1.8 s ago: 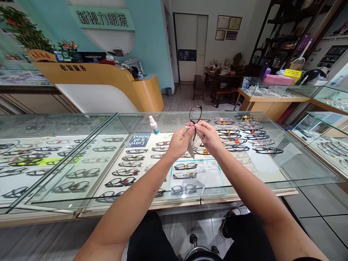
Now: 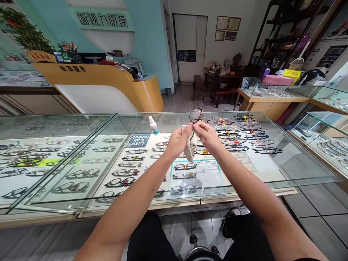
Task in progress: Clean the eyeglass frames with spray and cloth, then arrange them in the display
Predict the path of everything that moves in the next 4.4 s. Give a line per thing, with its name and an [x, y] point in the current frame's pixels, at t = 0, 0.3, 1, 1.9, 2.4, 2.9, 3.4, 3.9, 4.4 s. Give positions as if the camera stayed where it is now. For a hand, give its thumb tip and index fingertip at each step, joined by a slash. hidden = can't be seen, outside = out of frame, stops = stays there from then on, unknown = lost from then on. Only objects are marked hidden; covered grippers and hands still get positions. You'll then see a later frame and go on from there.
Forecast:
black-framed eyeglasses: [195, 123] [197, 122] [190, 128] [190, 130] stops
beige cleaning cloth: [189, 145] [189, 141] [182, 135] [186, 134] [184, 137] stops
left hand: [194, 124]/[193, 133] [187, 118]/[191, 127] [179, 113]/[186, 126] [184, 119]/[188, 120] [184, 119]/[186, 127] [185, 119]/[185, 127] [187, 122]/[185, 127] [190, 125]/[187, 124] [192, 128]/[187, 128]
right hand: [194, 125]/[194, 128] [198, 121]/[197, 125] [190, 129]/[190, 134] [190, 129]/[192, 133] [188, 132]/[192, 136] [188, 131]/[189, 137] stops

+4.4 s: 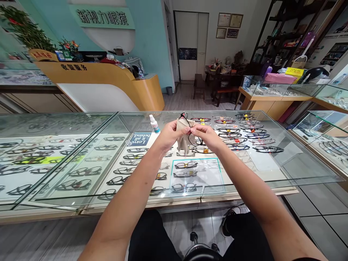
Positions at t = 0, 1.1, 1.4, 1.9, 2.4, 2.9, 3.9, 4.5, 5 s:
black-framed eyeglasses: [189, 130] [188, 132] [188, 131] [189, 132] [187, 133] [190, 130] [189, 130] [189, 130] [197, 122]
beige cleaning cloth: [183, 135] [181, 138] [184, 138] [184, 136] [182, 138] [187, 136] [185, 133] [185, 137] [169, 131]
left hand: [192, 127]/[188, 127] [187, 118]/[184, 129] [183, 117]/[185, 129] [194, 131]/[188, 127] [187, 119]/[184, 128] [190, 124]/[187, 127] [193, 125]/[186, 125] [183, 116]/[184, 126] [167, 112]/[171, 118]
right hand: [190, 129]/[190, 136] [186, 133]/[184, 140] [188, 131]/[187, 138] [190, 130]/[188, 137] [188, 132]/[186, 139] [192, 128]/[189, 135] [191, 128]/[190, 135] [190, 127]/[187, 135] [199, 119]/[196, 122]

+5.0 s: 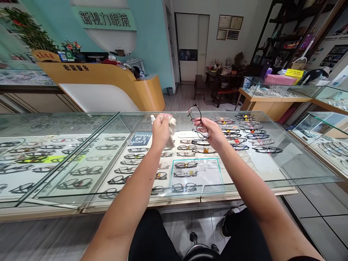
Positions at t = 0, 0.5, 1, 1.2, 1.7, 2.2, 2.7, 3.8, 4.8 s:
black-framed eyeglasses: [198, 122] [194, 122] [198, 119] [203, 116] [198, 122] [196, 124] [186, 115] [185, 114] [188, 116]
beige cleaning cloth: [170, 130] [185, 125] [193, 132] [188, 134] hidden hidden hidden hidden hidden
left hand: [168, 112]/[172, 118] [178, 113]/[181, 118] [192, 122]/[196, 127] [182, 117]/[187, 122] [194, 129]/[184, 105] [195, 126]/[187, 115] [185, 118]/[172, 111] [183, 118]/[171, 111] [188, 121]/[175, 111]
right hand: [199, 119]/[196, 122] [192, 127]/[192, 131] [197, 123]/[197, 128] [203, 117]/[200, 122] [199, 119]/[199, 129] [210, 115]/[209, 116] [219, 117]/[221, 113] [208, 119]/[212, 116] [196, 122]/[202, 110]

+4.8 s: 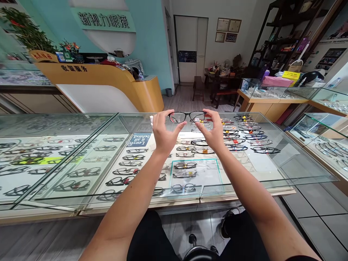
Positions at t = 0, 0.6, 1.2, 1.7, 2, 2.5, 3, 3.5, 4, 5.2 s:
black-framed eyeglasses: [187, 117] [187, 96] [194, 62] [195, 58] [193, 59] [194, 63] [194, 60] [193, 60] [193, 62] [189, 62]
left hand: [187, 121]/[174, 112] [185, 104]/[171, 90] [188, 77]/[167, 48] [183, 68]/[163, 47] [184, 69]/[163, 50] [186, 71]/[164, 52] [179, 70]/[166, 52] [187, 75]/[165, 47] [188, 78]/[161, 47] [186, 77]/[156, 47]
right hand: [196, 122]/[202, 111] [198, 101]/[205, 90] [208, 74]/[217, 54] [212, 73]/[221, 47] [211, 74]/[217, 51] [210, 76]/[212, 63] [213, 73]/[218, 55] [213, 75]/[218, 46] [215, 77]/[218, 48] [211, 79]/[214, 51]

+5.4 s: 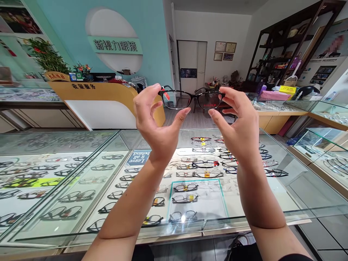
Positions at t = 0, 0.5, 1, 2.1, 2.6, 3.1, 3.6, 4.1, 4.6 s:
left hand: [187, 114]/[159, 88] [187, 109]/[157, 85] [188, 110]/[160, 86] [185, 113]/[158, 86] [187, 117]/[156, 88] [190, 116]/[157, 88] [188, 113]/[160, 88] [193, 116]/[165, 89] [195, 119]/[167, 91]
right hand: [212, 112]/[215, 88] [225, 112]/[225, 86] [226, 112]/[222, 92] [232, 115]/[225, 101] [227, 98]/[218, 90] [226, 97]/[218, 91] [227, 97]/[218, 93] [231, 94]/[216, 88] [231, 96]/[214, 88]

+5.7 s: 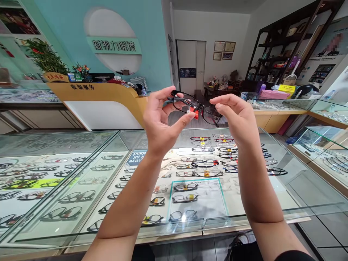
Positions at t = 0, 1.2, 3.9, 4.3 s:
translucent pinkish eyeglasses: hidden hidden [212, 139] [191, 141]
left hand: [196, 122]/[176, 89] [202, 112]/[196, 117] [208, 137]/[207, 137] [195, 141]/[190, 144]
right hand: [214, 106]/[210, 106] [196, 116]/[193, 118] [213, 120]/[212, 123] [201, 135]/[204, 136]

